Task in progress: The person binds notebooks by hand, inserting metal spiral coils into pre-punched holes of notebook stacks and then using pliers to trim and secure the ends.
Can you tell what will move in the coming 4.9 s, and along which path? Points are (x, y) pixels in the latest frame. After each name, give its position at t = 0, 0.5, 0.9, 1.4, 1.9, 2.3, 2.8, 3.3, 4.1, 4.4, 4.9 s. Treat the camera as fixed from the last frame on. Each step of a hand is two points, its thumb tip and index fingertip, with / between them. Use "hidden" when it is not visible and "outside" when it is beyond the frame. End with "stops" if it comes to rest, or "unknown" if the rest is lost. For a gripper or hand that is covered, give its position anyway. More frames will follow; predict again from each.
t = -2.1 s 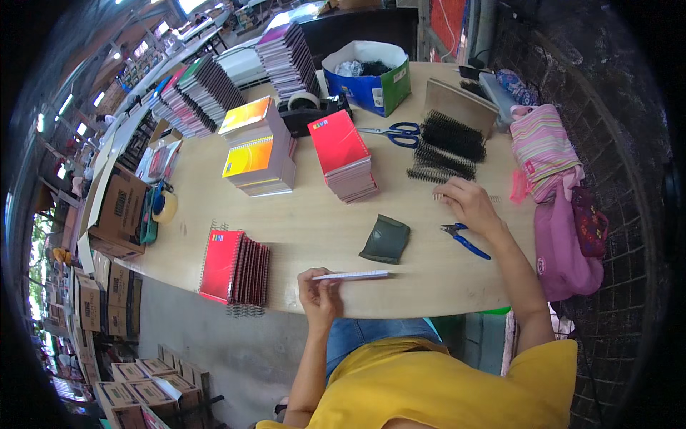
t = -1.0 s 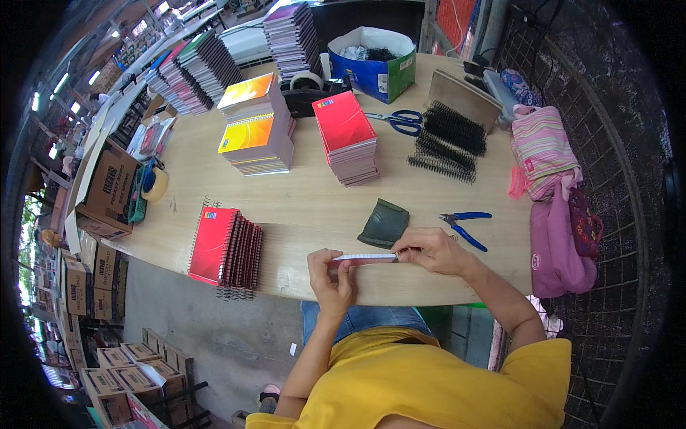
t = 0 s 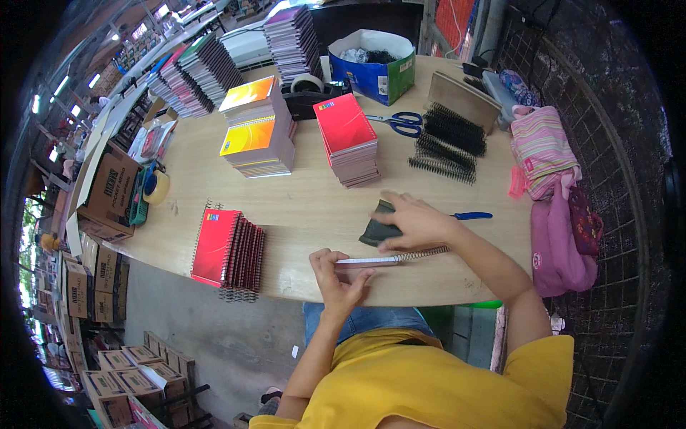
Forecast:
red notebook: (367, 263) (365, 262) (369, 262) (372, 259) (371, 265) (367, 263) (372, 271) (373, 265) (338, 256) (206, 240) (212, 247)
black spiral coil: (421, 254) (422, 268) (417, 262) (397, 259) (378, 256) (371, 251) (381, 258) (375, 247) (331, 227) (184, 225) (196, 235)
dark green rubber pad: (379, 225) (398, 252) (391, 252) (373, 239) (370, 230) (355, 245) stops
blue-handled pliers: (467, 217) (467, 217) (467, 217) (467, 217) (467, 217) (452, 222) (401, 208) (370, 236) (378, 222) (448, 210) (457, 220)
left hand: (368, 265)/(342, 257) (372, 263)/(339, 251) (374, 264)/(341, 250) (376, 261)/(346, 245) (342, 252)/(326, 234) (334, 251)/(308, 226) (343, 256)/(313, 219) (345, 252)/(303, 217) (292, 249)/(273, 226) (177, 262)/(167, 251) (195, 256)/(173, 245)
right hand: (384, 238)/(378, 215) (400, 243)/(393, 249) (389, 241)/(385, 239) (374, 238)/(380, 242) (373, 217)/(371, 231) (454, 232)/(458, 203) (414, 221)/(414, 191) (385, 246)/(371, 215) (414, 220)/(408, 195) (457, 215)/(458, 201) (390, 273)/(381, 238)

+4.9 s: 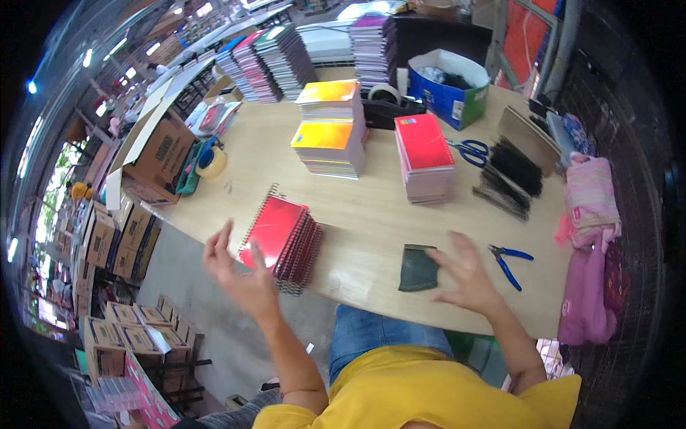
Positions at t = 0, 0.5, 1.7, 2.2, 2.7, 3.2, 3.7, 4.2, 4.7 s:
red notebook: (423, 142) (414, 143) (388, 251) (390, 251) (392, 251) (372, 246) (396, 259) (412, 262) (419, 263)
black spiral coil: hidden (498, 203) (440, 240) (452, 242) (451, 237) (423, 237) (449, 277) (456, 276) (455, 277)
dark green rubber pad: (419, 268) (419, 268) (419, 268) (419, 268) (419, 268) (459, 256) (453, 255) (454, 233) (449, 249)
left hand: (253, 240)/(232, 224) (413, 125)/(415, 114) (369, 253)/(364, 247) (371, 252)/(366, 247) (373, 252)/(366, 248) (355, 247)/(347, 243) (399, 260)/(375, 243) (412, 266)/(388, 244) (417, 268)/(394, 246)
right hand: (436, 292)/(435, 257) (488, 226)/(491, 214) (429, 241)/(424, 235) (426, 248)/(425, 240) (416, 250)/(416, 240) (440, 266)/(442, 239) (453, 251)/(436, 245) (448, 243)/(434, 233) (442, 258)/(434, 245)

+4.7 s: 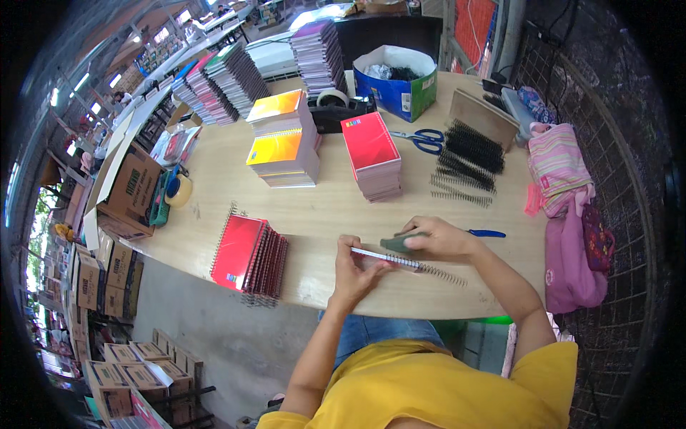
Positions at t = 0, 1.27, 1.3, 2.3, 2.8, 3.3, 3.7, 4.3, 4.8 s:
red notebook: (384, 260) (373, 265) (374, 265) (371, 277) (224, 267) (234, 248) stops
red notebook: (370, 139) (370, 139) (370, 139) (370, 139) (370, 139) (370, 139) (370, 139) (348, 131) (362, 262)
black spiral coil: (424, 268) (386, 254) (387, 253) (383, 257) (329, 253) (267, 246) (220, 238) stops
black spiral coil: hidden hidden hidden hidden hidden hidden hidden (452, 186) (443, 235)
dark green rubber pad: (403, 241) (367, 245) (367, 245) (367, 245) (367, 245) (367, 245) (416, 233) stops
blue-handled pliers: (485, 234) (485, 234) (468, 239) (373, 247) (459, 222) (483, 230) stops
left hand: (386, 265)/(358, 246) (351, 253)/(334, 228) (352, 253)/(335, 228) (350, 257)/(336, 233) (250, 217)/(255, 212) (257, 208)/(263, 195) (368, 121)/(368, 106) (343, 110)/(339, 103) (336, 263)/(333, 257)
right hand: (407, 250)/(399, 240) (460, 243)/(472, 209) (465, 247)/(476, 216) (389, 254)/(386, 237) (471, 229)/(472, 211) (427, 263)/(428, 232) (425, 250)/(421, 226) (450, 194)/(447, 188) (433, 244)/(427, 234)

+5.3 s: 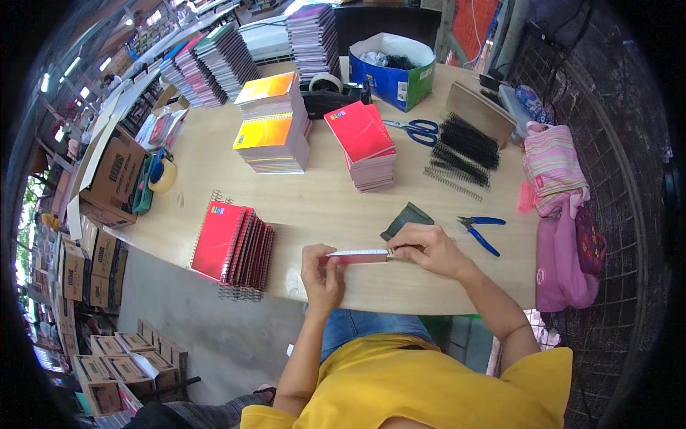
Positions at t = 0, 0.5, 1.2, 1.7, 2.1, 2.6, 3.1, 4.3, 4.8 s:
red notebook: (357, 256) (360, 255) (361, 259) (368, 259) (375, 259) (378, 263) (386, 267) (381, 278) (380, 276)
black spiral coil: (411, 250) (417, 245) (424, 267) (419, 270) (419, 266) (397, 267) (395, 258) (392, 263) (386, 257)
dark green rubber pad: (407, 221) (407, 221) (404, 216) (404, 248) (397, 245) (376, 243) (383, 234) stops
blue-handled pliers: (478, 227) (478, 227) (478, 227) (478, 227) (478, 227) (478, 227) (478, 227) (406, 228) (388, 252)
left hand: (336, 256)/(332, 252) (337, 256)/(334, 256) (366, 260)/(335, 250) (375, 259)/(343, 246) (379, 260)/(350, 245) (353, 253)/(343, 240) (359, 253)/(343, 228) (360, 256)/(333, 218) (357, 255)/(334, 222)
right hand: (398, 252)/(391, 244) (389, 258)/(390, 243) (407, 229)/(397, 217) (401, 238)/(393, 238) (392, 237)/(391, 238) (384, 239)/(384, 243) (398, 234)/(395, 212) (398, 247)/(389, 226) (390, 258)/(391, 243)

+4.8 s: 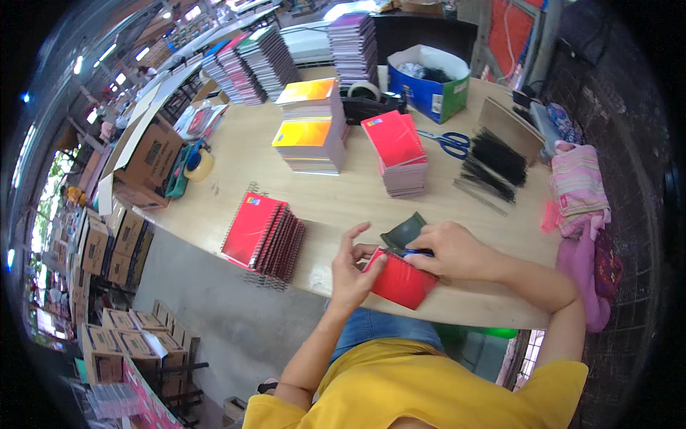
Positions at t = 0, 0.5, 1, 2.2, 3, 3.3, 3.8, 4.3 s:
red notebook: (402, 280) (244, 228) stops
red notebook: (392, 138) (392, 138) (392, 138) (380, 258) (387, 263) (387, 264) (390, 265) (398, 266)
black spiral coil: (409, 262) (227, 211) (236, 212) stops
black spiral coil: hidden hidden hidden (438, 244) (436, 258) (446, 259) (443, 260) (450, 276)
dark green rubber pad: (404, 233) (404, 233) (404, 233) (404, 233) (404, 233) (404, 233) (419, 218) (433, 238)
blue-handled pliers: (412, 253) (493, 234) (503, 243) stops
left hand: (382, 256)/(364, 223) (217, 241)/(207, 228) (356, 151)/(347, 131) (365, 257)/(360, 246) (368, 263)/(364, 257) (370, 264)/(366, 259) (393, 266)/(370, 256) (399, 267)/(374, 253)
right hand: (413, 262)/(416, 248) (491, 241)/(496, 230) (434, 270)/(438, 239) (432, 248)/(426, 239) (422, 262)/(421, 254) (415, 269)/(416, 257) (420, 239)/(417, 219) (434, 249)/(421, 244)

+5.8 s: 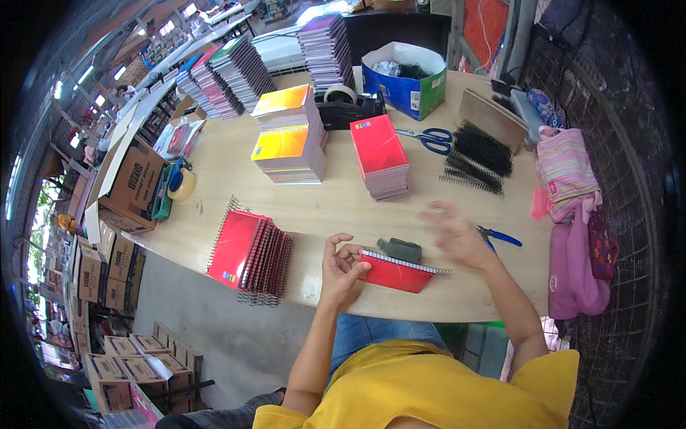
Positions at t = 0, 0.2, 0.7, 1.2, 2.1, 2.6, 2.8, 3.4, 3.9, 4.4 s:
red notebook: (397, 273) (394, 276) (389, 285) (389, 287) (233, 248) stops
red notebook: (378, 144) (378, 144) (378, 144) (378, 144) (378, 144) (378, 144) (378, 144) (337, 223) (368, 260) (370, 260)
black spiral coil: (406, 263) (405, 266) (400, 269) (399, 269) (280, 248) (219, 233) stops
black spiral coil: hidden hidden hidden hidden hidden (456, 181) (462, 180) (465, 183) (438, 242) (423, 247)
dark green rubber pad: (400, 250) (400, 250) (400, 250) (400, 250) (365, 274) (425, 233) stops
blue-handled pliers: (494, 236) (489, 239) (399, 247) (401, 260) (483, 230) stops
left hand: (370, 262)/(349, 233) (370, 264)/(347, 227) (367, 266)/(344, 230) (366, 267)/(349, 240) (256, 215)/(266, 205) (371, 117)/(369, 104) (378, 126)/(377, 119) (307, 240)/(305, 211) (346, 264)/(344, 257) (346, 263)/(346, 259)
right hand: (431, 243)/(431, 215) (487, 250)/(499, 225) (407, 256)/(396, 237) (405, 267)/(402, 248) (393, 291)/(386, 261) (456, 203)/(458, 186) (464, 194)/(467, 182) (470, 195)/(466, 181) (412, 247)/(405, 240) (405, 260)/(400, 251)

